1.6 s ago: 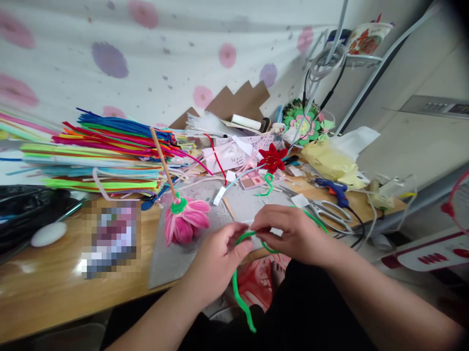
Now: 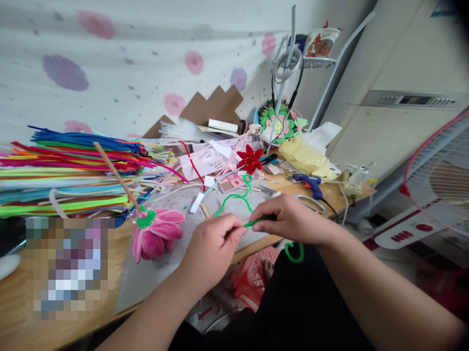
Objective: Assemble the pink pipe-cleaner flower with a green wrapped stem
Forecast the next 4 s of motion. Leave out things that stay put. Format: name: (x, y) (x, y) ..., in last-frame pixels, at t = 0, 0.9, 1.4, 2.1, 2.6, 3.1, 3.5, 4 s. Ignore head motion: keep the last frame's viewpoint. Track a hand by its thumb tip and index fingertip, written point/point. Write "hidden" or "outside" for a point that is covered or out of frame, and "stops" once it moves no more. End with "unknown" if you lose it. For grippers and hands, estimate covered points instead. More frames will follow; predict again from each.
green pipe cleaner: (248, 224) (182, 250) (220, 306) (175, 304) (180, 297) (182, 311) (165, 289) (132, 258)
left hand: (243, 230)/(242, 239) (120, 291)/(117, 316) (160, 329)/(176, 278) (102, 285)/(111, 309) (136, 257)/(143, 266) (142, 264)/(134, 293) (157, 292)/(161, 308) (116, 269)/(125, 273)
right hand: (252, 228)/(251, 230) (238, 208)/(241, 211) (188, 284)/(194, 290) (234, 248)/(234, 249) (184, 258)/(172, 253) (186, 269)/(186, 274) (173, 286)/(156, 269) (144, 247)/(153, 250)

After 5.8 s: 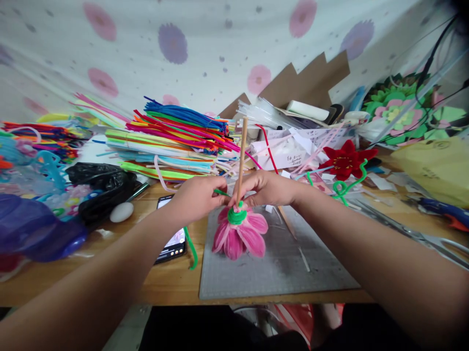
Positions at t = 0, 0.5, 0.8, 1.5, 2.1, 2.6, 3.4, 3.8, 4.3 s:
green pipe cleaner: (188, 232) (196, 208) (243, 192) (222, 209) (241, 206) (238, 208) (206, 206) (191, 205) (208, 148)
pink pipe-cleaner flower on a wooden stem: (238, 228) (238, 224) (238, 226) (239, 230) (242, 228) (239, 231) (240, 234) (241, 235) (242, 237)
left hand: (226, 197)/(226, 195) (228, 183)/(228, 168) (231, 196)/(230, 193) (238, 213)/(239, 204) (236, 208)/(234, 204) (235, 222)/(231, 212) unknown
right hand: (240, 209)/(233, 211) (241, 207)/(235, 207) (239, 206)/(236, 202) (242, 206)/(242, 204) (251, 200)/(245, 204) (244, 196)/(243, 198) unknown

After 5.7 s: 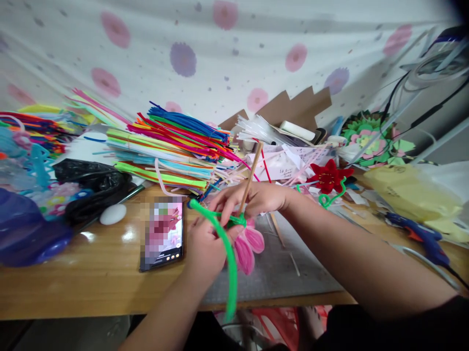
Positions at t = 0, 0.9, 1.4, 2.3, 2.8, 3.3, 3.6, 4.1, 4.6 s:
green pipe cleaner: (226, 240) (214, 197) (224, 198) (238, 194) (261, 182) (200, 173) (175, 150) (223, 189) (253, 207)
pink pipe-cleaner flower on a wooden stem: (243, 238) (241, 237) (241, 238) (243, 238) (242, 236) (241, 260) (241, 243) (239, 241) (236, 245)
left hand: (238, 224)/(234, 219) (236, 225)/(229, 221) (235, 225)/(233, 211) (232, 224)/(229, 218) (233, 223)/(231, 218) (225, 221)/(230, 222) (231, 219)/(233, 216) (229, 216)/(231, 217) (229, 209)/(226, 217)
right hand: (242, 221)/(230, 228) (232, 217)/(237, 212) (235, 212)/(238, 216) (243, 210)/(240, 213) (263, 220)/(263, 223) (202, 229)/(212, 246) (176, 201)/(177, 213) (244, 217)/(242, 211) (235, 222)/(236, 222)

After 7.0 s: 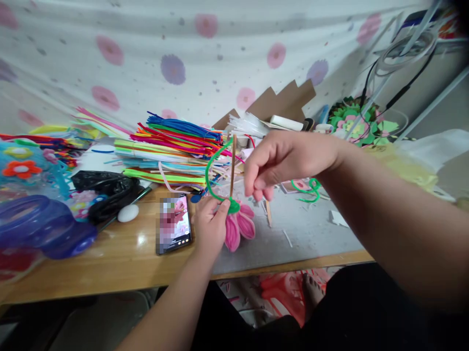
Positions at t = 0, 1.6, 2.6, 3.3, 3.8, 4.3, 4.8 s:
green pipe cleaner: (209, 171) (184, 177) (232, 193) (213, 205) (244, 175) (264, 182) (274, 188)
pink pipe-cleaner flower on a wooden stem: (236, 220) hidden (237, 221) (241, 232) (231, 196) (230, 163) (258, 148)
right hand: (249, 190)/(242, 200) (202, 197)/(211, 200) (232, 190)/(229, 192) (229, 209)/(234, 210) (248, 166)/(247, 170) (276, 182)/(278, 185) (281, 189)/(286, 195)

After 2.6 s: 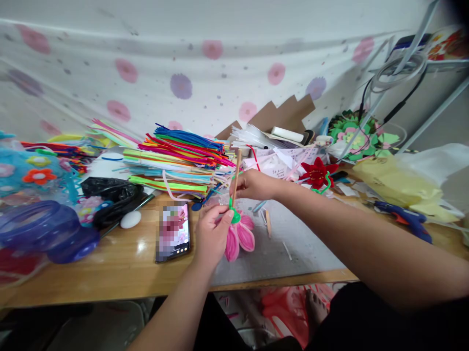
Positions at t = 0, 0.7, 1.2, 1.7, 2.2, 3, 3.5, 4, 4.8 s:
green pipe cleaner: (232, 202) (212, 214) (243, 186) (261, 193) (270, 200) (263, 201) (268, 205) (266, 206) (272, 205)
pink pipe-cleaner flower on a wooden stem: (237, 231) (240, 242) (231, 206) (229, 175) (255, 162) (258, 168) (271, 172) (270, 174) (281, 176)
left hand: (231, 212)/(232, 210) (233, 216)/(235, 222) (269, 259)/(274, 252) (261, 193)/(255, 192) (280, 197)/(275, 196) (272, 207)/(271, 212) (275, 207)/(265, 223) (271, 205)/(261, 222) (277, 215)/(273, 225)
right hand: (232, 199)/(229, 201) (228, 218)/(233, 219) (248, 177)/(247, 181) (272, 194)/(275, 197) (277, 201)/(282, 206) (271, 205)/(275, 213) (275, 209)/(272, 212) (272, 210)/(269, 212) (277, 207)/(274, 209)

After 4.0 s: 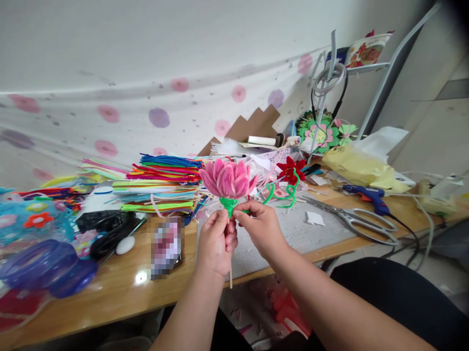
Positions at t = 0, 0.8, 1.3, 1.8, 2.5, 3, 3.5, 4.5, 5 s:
green pipe cleaner: (229, 210) (236, 207) (233, 208) (233, 210) (235, 212) (234, 210) (237, 211) stops
pink pipe-cleaner flower on a wooden stem: (229, 183) (239, 183) (236, 181) (233, 183) (238, 186) (236, 184) (239, 184) (240, 178) (248, 178)
short flat wooden stick: hidden hidden hidden hidden hidden (244, 212) (247, 213) (249, 220) (252, 221)
left hand: (230, 207)/(228, 223) (239, 215)/(238, 224) (239, 217)/(233, 225) (240, 220)/(239, 227) (240, 222)/(233, 223) (240, 223)/(235, 226) (241, 224)/(237, 228) (240, 231)/(242, 242) (239, 232)/(237, 244)
right hand: (235, 212)/(233, 213) (240, 208)/(238, 211) (239, 210)/(240, 214) (237, 211)/(237, 212) (238, 212)/(243, 216) (239, 213)/(242, 217) (241, 213)/(243, 216) (243, 218)/(243, 217) (244, 221)/(245, 220)

